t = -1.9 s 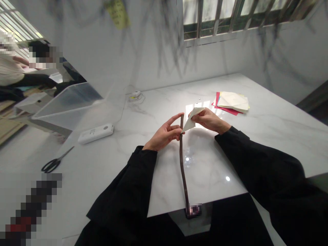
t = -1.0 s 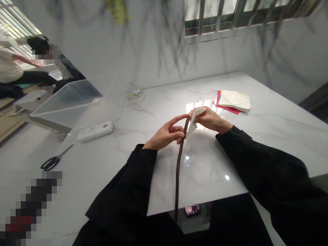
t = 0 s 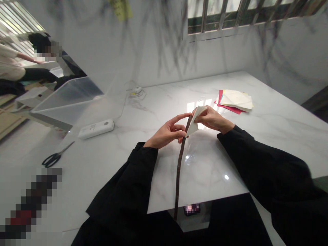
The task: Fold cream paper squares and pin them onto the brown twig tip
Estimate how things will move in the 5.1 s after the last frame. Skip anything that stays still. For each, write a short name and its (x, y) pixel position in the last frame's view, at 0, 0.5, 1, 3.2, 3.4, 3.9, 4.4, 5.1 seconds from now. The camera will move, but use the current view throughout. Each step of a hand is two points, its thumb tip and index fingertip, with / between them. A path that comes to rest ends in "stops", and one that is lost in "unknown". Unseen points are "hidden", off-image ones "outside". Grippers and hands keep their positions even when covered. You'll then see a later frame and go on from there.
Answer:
brown twig: (179, 167) (179, 167) (179, 168) (188, 163) (187, 158) (183, 158) (182, 155) (180, 151)
folded cream paper square: (195, 120) (195, 118) (196, 120) (185, 113) (180, 110) (181, 109) (176, 107) (173, 105)
small metal pin: hidden hidden hidden (186, 113) (181, 110) (182, 109) (177, 107) (174, 105)
left hand: (188, 135)/(191, 115) (187, 136)/(192, 114) (188, 138)/(193, 115) (187, 131)/(184, 122) (183, 127)/(179, 121) (183, 127)/(179, 121) (179, 123)/(176, 117) (177, 122)/(173, 116)
right hand: (192, 122)/(191, 117) (193, 121)/(191, 117) (193, 123)/(196, 119) (187, 111)/(185, 114) (193, 105)/(191, 106) (190, 110)/(189, 105) (190, 109)/(188, 113) (189, 108)/(188, 120)

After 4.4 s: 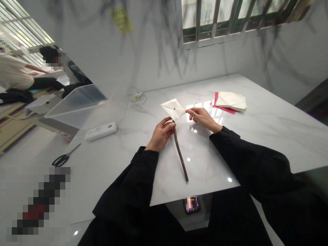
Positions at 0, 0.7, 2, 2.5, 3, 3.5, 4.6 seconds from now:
brown twig: (180, 153) (178, 150) (175, 150) stops
right hand: (186, 110)/(186, 114) (185, 110)/(185, 121) (186, 109)/(184, 116) (185, 110)/(184, 116) (185, 111)/(184, 112) (186, 109)/(187, 118) (185, 110)/(189, 118)

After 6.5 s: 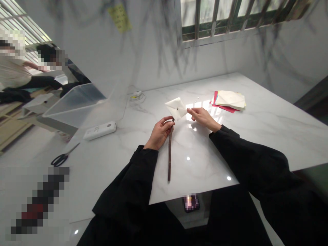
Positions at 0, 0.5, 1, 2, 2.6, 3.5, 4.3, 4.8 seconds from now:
right hand: (186, 108)/(187, 114) (187, 107)/(188, 118) (187, 107)/(188, 109) (184, 111)/(187, 121) (186, 114)/(186, 114) (193, 115)/(189, 116) (193, 117)/(189, 115) (193, 117)/(190, 120)

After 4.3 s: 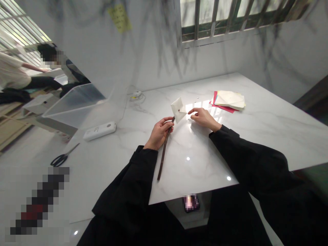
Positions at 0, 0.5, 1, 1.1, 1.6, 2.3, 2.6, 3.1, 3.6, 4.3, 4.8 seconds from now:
brown twig: (164, 149) (164, 149) (165, 148) (165, 149) (165, 148) (162, 150) (165, 146) (179, 140) (182, 143) (184, 148) (184, 150)
folded cream paper square: (178, 110) (178, 110) (177, 109) (177, 109) (177, 109) (180, 111) (177, 106) (162, 104) (165, 106) (160, 113) (161, 114)
small metal pin: (179, 111) (179, 110) (178, 110) (178, 109) (178, 109) (181, 111) (178, 108) (163, 104) (167, 106) (162, 113) (163, 114)
left hand: (175, 123)/(173, 119) (174, 123)/(172, 119) (175, 122)/(173, 119) (175, 123)/(173, 119) (175, 122)/(173, 119) (176, 124)/(175, 120) (173, 121)/(172, 117) (169, 119)/(167, 117) (171, 120)/(169, 117) (158, 114)/(159, 110) (161, 114)/(162, 111)
right hand: (193, 117)/(188, 115) (193, 117)/(190, 120) (191, 118)/(188, 121) (191, 118)/(188, 121) (193, 118)/(186, 113) (196, 114)/(189, 109) (194, 116)/(189, 118) (175, 128)/(175, 133) (175, 131)/(180, 136) (176, 140)/(181, 143) (175, 136)/(176, 139)

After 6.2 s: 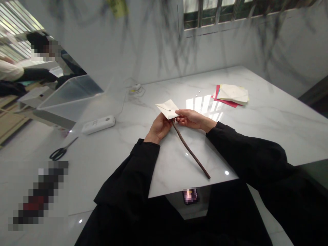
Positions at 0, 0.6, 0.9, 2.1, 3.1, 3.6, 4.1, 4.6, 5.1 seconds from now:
brown twig: (189, 150) (185, 152) (184, 152) (183, 146) stops
folded cream paper square: (168, 109) (170, 110) (170, 110) (175, 105) (173, 111) (174, 112) (169, 110) (169, 111) (175, 112)
small metal pin: (170, 110) (171, 111) (171, 110) (176, 105) (175, 111) (175, 113) (186, 108) (188, 103) hidden
left hand: (169, 107)/(171, 104) (170, 107)/(171, 105) (171, 108)/(171, 105) (162, 105)/(166, 107) (176, 111)/(175, 111) (175, 112)/(174, 112) (171, 113)/(168, 109) (164, 104)/(164, 107) (177, 111)/(169, 107)
right hand: (175, 113)/(175, 113) (175, 113)/(176, 112) (176, 113)/(176, 112) (179, 107)/(180, 107) (175, 113)/(175, 112) (175, 113)/(175, 114) (188, 110)/(185, 109) (190, 105)/(188, 106) (178, 109)/(182, 106)

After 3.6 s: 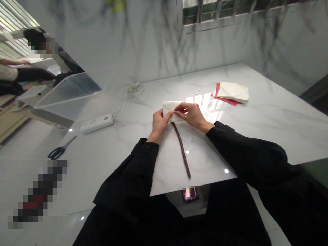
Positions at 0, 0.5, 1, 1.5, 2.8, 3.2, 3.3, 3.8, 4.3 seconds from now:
folded cream paper square: (173, 111) (168, 109) (168, 109) (174, 111) (177, 106) stops
small metal pin: (174, 111) (185, 106) (188, 101) hidden hidden hidden hidden hidden hidden
left hand: (175, 111)/(173, 110) (170, 111)/(167, 108) (163, 103)/(163, 105) (176, 110)/(168, 106) (171, 108)/(164, 107) (173, 110)/(164, 110) (168, 107)/(160, 107) (168, 110)/(159, 105) (168, 113)/(165, 104)
right hand: (174, 112)/(175, 112) (187, 108)/(184, 108) (190, 103)/(187, 104) (177, 108)/(181, 104) (188, 106)/(190, 93) (190, 107)/(185, 102) (187, 108)/(182, 102) (184, 103)/(181, 97) (186, 98)/(184, 95)

